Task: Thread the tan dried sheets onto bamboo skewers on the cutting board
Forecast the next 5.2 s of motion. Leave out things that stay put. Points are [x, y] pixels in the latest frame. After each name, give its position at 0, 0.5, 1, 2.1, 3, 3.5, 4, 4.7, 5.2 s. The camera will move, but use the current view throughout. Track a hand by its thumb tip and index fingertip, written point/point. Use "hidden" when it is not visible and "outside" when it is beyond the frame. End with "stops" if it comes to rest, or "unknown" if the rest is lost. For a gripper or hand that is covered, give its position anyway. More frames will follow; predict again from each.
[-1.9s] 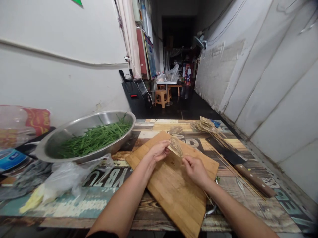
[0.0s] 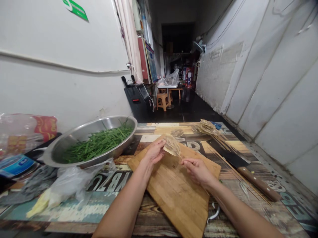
tan dried sheet: [171, 146] [176, 148] [173, 149] [174, 150] [176, 152] [188, 131] [207, 125] stops
tan dried sheet: [177, 133] [177, 133] [177, 133] [177, 133] [177, 133] [177, 133] [174, 133] [181, 148] [186, 145]
bamboo skewer: [192, 169] [195, 167] hidden [197, 170] [194, 168] [202, 143] hidden hidden hidden
left hand: [169, 141]/[169, 141] [171, 144]/[171, 144] [169, 146]/[168, 149] [189, 165]/[183, 151] [185, 160]/[176, 149] [181, 159]/[184, 158] [181, 158]/[184, 159] [173, 143]/[177, 144] [181, 149]/[181, 140]

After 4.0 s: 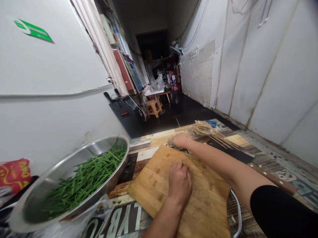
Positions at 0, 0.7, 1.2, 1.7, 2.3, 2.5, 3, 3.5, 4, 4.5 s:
tan dried sheet: [171, 142] [183, 161] [189, 156] [189, 156] [188, 158] [188, 158] [189, 159] [188, 159] [192, 159] [172, 151]
bamboo skewer: hidden hidden hidden hidden hidden hidden hidden hidden [234, 164] [221, 154]
left hand: [186, 171]/[189, 170] [174, 156]/[178, 156] [184, 162]/[181, 150] [186, 164]/[182, 150] [189, 165]/[182, 151] [191, 167]/[182, 152] [192, 169]/[182, 153] [192, 169]/[181, 154] [194, 170]/[181, 155] [178, 160]/[172, 156]
right hand: [176, 144]/[176, 145] [196, 168]/[189, 166] [200, 168]/[192, 166] [201, 166]/[193, 163] [196, 169]/[193, 163] [194, 171]/[192, 167] [195, 172]/[193, 171] [195, 169]/[194, 172] [240, 169]/[238, 172] [222, 163]/[220, 164]

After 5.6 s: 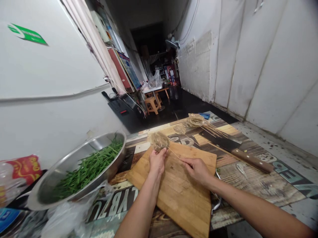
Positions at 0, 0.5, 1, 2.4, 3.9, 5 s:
tan dried sheet: [160, 141] [160, 141] [161, 142] [167, 145] [171, 145] [171, 147]
bamboo skewer: [182, 160] [182, 160] [182, 160] [189, 164] hidden [200, 167]
left hand: [167, 148]/[162, 146] [166, 146]/[161, 146] [166, 147]/[164, 145] [168, 145]/[167, 144] [178, 150]/[175, 149] [172, 148]/[172, 147]

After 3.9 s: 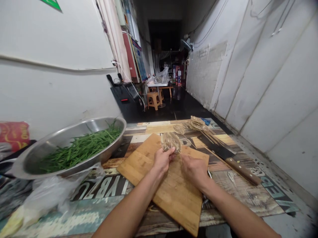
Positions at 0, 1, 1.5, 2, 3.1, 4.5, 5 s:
tan dried sheet: [170, 142] [169, 143] [171, 145] [172, 147] [170, 147] [174, 149] [173, 150]
bamboo skewer: hidden [194, 168] [199, 175] [197, 179] [196, 174] [198, 175] [195, 178]
left hand: [176, 147]/[173, 146] [171, 145]/[171, 144] [172, 147]/[171, 146] [174, 148]/[173, 147] [170, 145]/[170, 144] stops

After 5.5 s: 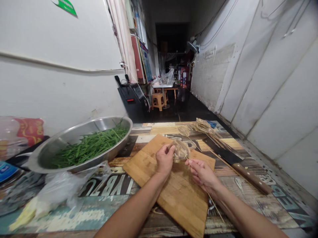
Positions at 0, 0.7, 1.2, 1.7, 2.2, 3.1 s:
tan dried sheet: [180, 151] [181, 151] [171, 153] [173, 154] [173, 152] [188, 133]
bamboo skewer: [201, 183] [198, 172] [188, 161] [188, 163] [189, 161] [201, 151]
left hand: [174, 146]/[174, 146] [177, 146]/[176, 144] [167, 145]/[165, 137] [179, 167]/[176, 153] [171, 158]/[167, 146] [152, 175]/[149, 159]
right hand: [188, 160]/[186, 165] [188, 160]/[190, 169] [191, 162]/[188, 163] [195, 169]/[192, 170] [195, 169]/[191, 169] [200, 154]/[194, 155]

